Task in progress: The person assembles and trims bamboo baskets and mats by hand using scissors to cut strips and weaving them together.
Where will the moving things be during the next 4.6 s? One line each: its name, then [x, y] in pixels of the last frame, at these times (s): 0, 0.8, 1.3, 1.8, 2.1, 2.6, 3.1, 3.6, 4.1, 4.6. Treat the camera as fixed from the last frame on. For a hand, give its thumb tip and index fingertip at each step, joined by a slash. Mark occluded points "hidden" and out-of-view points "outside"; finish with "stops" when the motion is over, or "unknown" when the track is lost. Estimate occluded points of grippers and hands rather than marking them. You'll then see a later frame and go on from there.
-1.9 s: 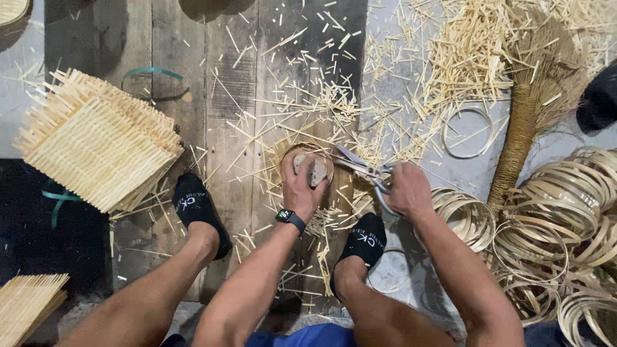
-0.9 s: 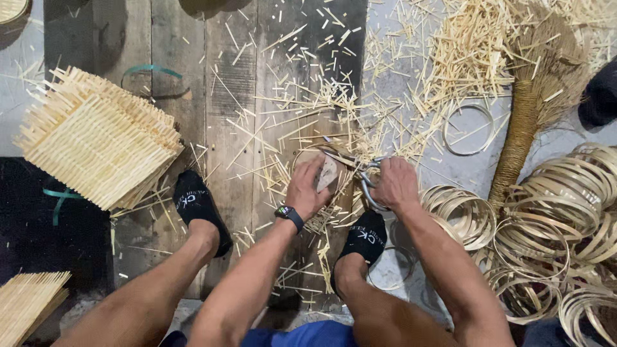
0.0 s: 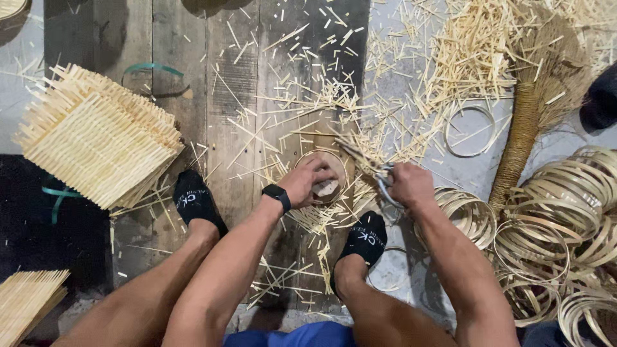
large metal scissors: [374, 170] [404, 147] stops
small round bamboo basket: [321, 176] [322, 179] [324, 176] [310, 164] [312, 155] [321, 155] [311, 145] outside outside outside
round wooden mold with handle: [325, 181] [322, 181] [322, 181] [310, 158] [312, 149] [334, 158] [327, 163] [340, 177] [314, 151] [316, 148]
woven bamboo piece: [94, 147] [94, 147] [94, 147] [94, 147] [94, 147] [94, 147] [94, 147] [94, 147] [94, 147] [65, 117]
left hand: [319, 196]/[334, 173] [323, 147]/[320, 145] [314, 151]/[311, 146] [295, 170]/[302, 163] [296, 160]/[293, 161] [326, 141]/[322, 135] [302, 128]/[307, 131] [276, 106]/[267, 123] [249, 134]/[233, 107] [137, 138]/[105, 98]
right hand: [387, 179]/[397, 174] [342, 166]/[346, 165] [342, 167]/[343, 163] [332, 175]/[330, 176] [335, 167]/[332, 170] [327, 161]/[329, 157] [321, 165]/[329, 161] [344, 179]/[339, 175] [330, 157]/[330, 160] [339, 161]/[335, 168]

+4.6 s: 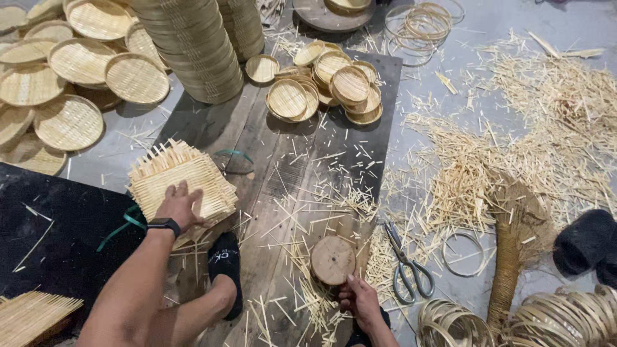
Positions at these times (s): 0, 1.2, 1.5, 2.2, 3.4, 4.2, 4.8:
woven bamboo piece: [185, 191] [330, 264] [333, 266] [339, 267] [340, 274] [339, 266] [339, 266]
thin bamboo ring: hidden hidden hidden hidden hidden [391, 296] [366, 326]
left hand: [204, 220]/[199, 189] [307, 259]/[302, 258] [312, 262]/[305, 261] [315, 265]/[306, 263] [330, 310]/[328, 309] [382, 257]/[384, 261] [354, 240]/[354, 274]
right hand: [350, 277]/[346, 284] [352, 274]/[355, 272] [353, 276]/[356, 273] [359, 280]/[363, 278] [428, 282]/[433, 277] [399, 265]/[400, 259] [353, 283]/[355, 278]

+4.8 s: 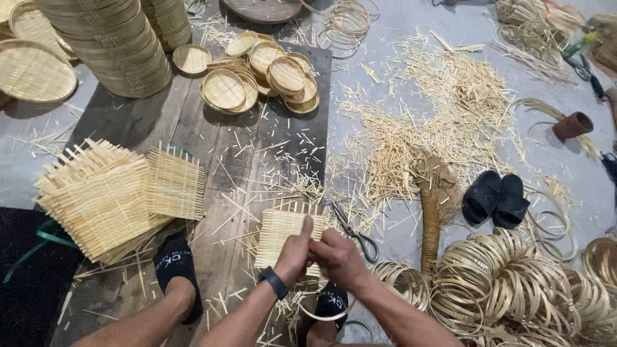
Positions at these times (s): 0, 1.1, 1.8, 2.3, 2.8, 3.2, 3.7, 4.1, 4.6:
thin bamboo ring: [325, 287] [380, 290] [317, 250] [308, 238] [299, 226] [301, 231] [299, 241] [295, 244] [295, 243]
left hand: [306, 214]/[309, 245] [145, 320]/[216, 282] [255, 184]/[281, 185] [294, 199]/[298, 212] [278, 191]/[285, 201] [291, 199]/[289, 210] [280, 222]/[278, 222] [273, 234]/[274, 233] [273, 235]/[272, 230]
right hand: [310, 253]/[311, 248] [361, 255]/[367, 249] [315, 216]/[317, 210] [310, 207]/[312, 198] [331, 199]/[314, 210] [327, 205]/[332, 226] [321, 233]/[323, 232] [316, 242]/[319, 240] [316, 241]/[319, 239]

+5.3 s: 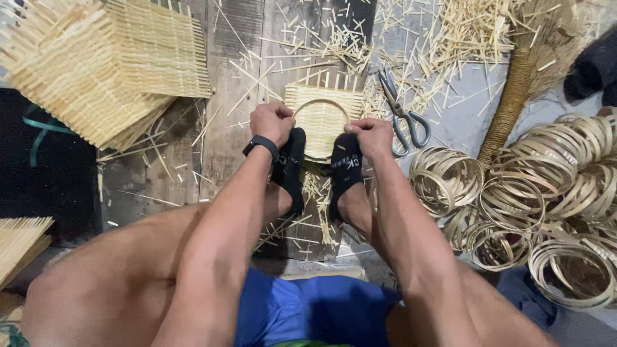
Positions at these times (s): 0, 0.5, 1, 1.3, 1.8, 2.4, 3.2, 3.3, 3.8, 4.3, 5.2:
large metal scissors: [400, 114] [400, 114] [400, 114] [400, 114] [400, 114] [400, 114] [385, 103] [381, 101] [378, 138] [368, 154] [356, 127]
round wooden mold with handle: hidden hidden hidden hidden hidden hidden [318, 112] [317, 110] [325, 103] [321, 110] [330, 119]
woven bamboo piece: [323, 120] [330, 126] [330, 123] [330, 115] [323, 122] [322, 131] [325, 118] [324, 115] [330, 102] [324, 109] [331, 117]
left hand: [291, 120]/[289, 114] [333, 107]/[333, 102] [330, 97]/[328, 98] [328, 90]/[322, 91] [321, 95]/[314, 100] [298, 103]/[293, 111] [308, 145]/[311, 137] [317, 129]/[312, 116] [320, 124]/[332, 84] [323, 132]/[312, 92] [325, 139]/[335, 96]
right hand: [347, 128]/[352, 124] [313, 154]/[308, 164] [322, 155]/[318, 164] [325, 143]/[321, 154] [342, 110]/[345, 123] [311, 94]/[326, 107] [404, 141]/[421, 125] [401, 141]/[414, 127] [384, 160]/[391, 157] [374, 167]/[384, 156] [379, 143]/[393, 131]

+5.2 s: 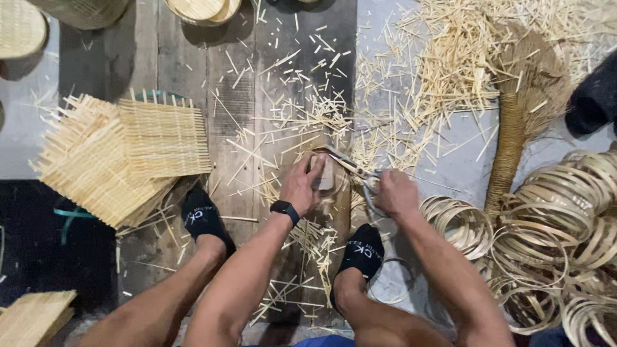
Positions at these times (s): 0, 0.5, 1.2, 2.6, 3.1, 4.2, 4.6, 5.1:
large metal scissors: [361, 173] [365, 177] [365, 175] [370, 167] [365, 163] [363, 158] [396, 146] [401, 139]
round wooden mold with handle: [321, 173] [315, 175] [316, 171] [322, 161] [320, 157] [328, 162] [320, 162] [322, 184]
woven bamboo piece: [318, 173] [315, 174] [314, 169] [319, 165] [317, 161] [322, 165] [317, 161] [323, 178]
left hand: [319, 192]/[323, 154] [323, 195]/[325, 165] [330, 184]/[327, 167] [322, 173]/[321, 140] [329, 175]/[335, 149] [332, 177]/[336, 172] [332, 145]/[328, 130] [330, 152]/[328, 151]
right hand: [375, 191]/[388, 178] [375, 186]/[387, 177] [370, 188]/[388, 175] [378, 177]/[388, 163] [368, 176]/[388, 162] [371, 173]/[385, 158] [387, 162]/[404, 157] [342, 170]/[343, 170]

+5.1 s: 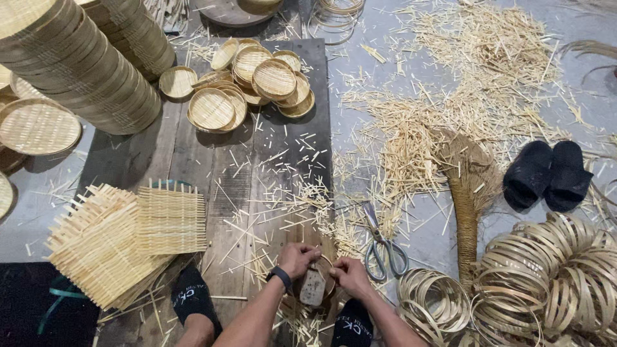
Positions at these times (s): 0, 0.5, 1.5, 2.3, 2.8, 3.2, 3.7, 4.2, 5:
round wooden mold with handle: [312, 286] [308, 271] [320, 276] [330, 276] [318, 274] [300, 258] [298, 259] [297, 259] hidden
woven bamboo piece: [312, 277] [307, 274] [311, 267] [290, 280] [215, 69] [209, 61] stops
square woven bamboo mat: [172, 220] [172, 220] [172, 220] [172, 220] [172, 220] [172, 220] [167, 208] [164, 189] [295, 261]
left hand: [318, 253]/[316, 252] [295, 249]/[297, 249] [304, 266]/[301, 260] [282, 249]/[280, 253] [287, 244]/[290, 257] [257, 240]/[251, 225] [196, 242]/[186, 211] [186, 201]/[191, 199] [277, 265]/[272, 264]
right hand: [330, 271]/[331, 271] [330, 282]/[327, 280] [312, 283]/[324, 269] [333, 279]/[330, 277] [327, 277]/[321, 276] [317, 263]/[315, 263] [323, 269]/[320, 281] [326, 267]/[320, 276] [322, 265]/[323, 262]

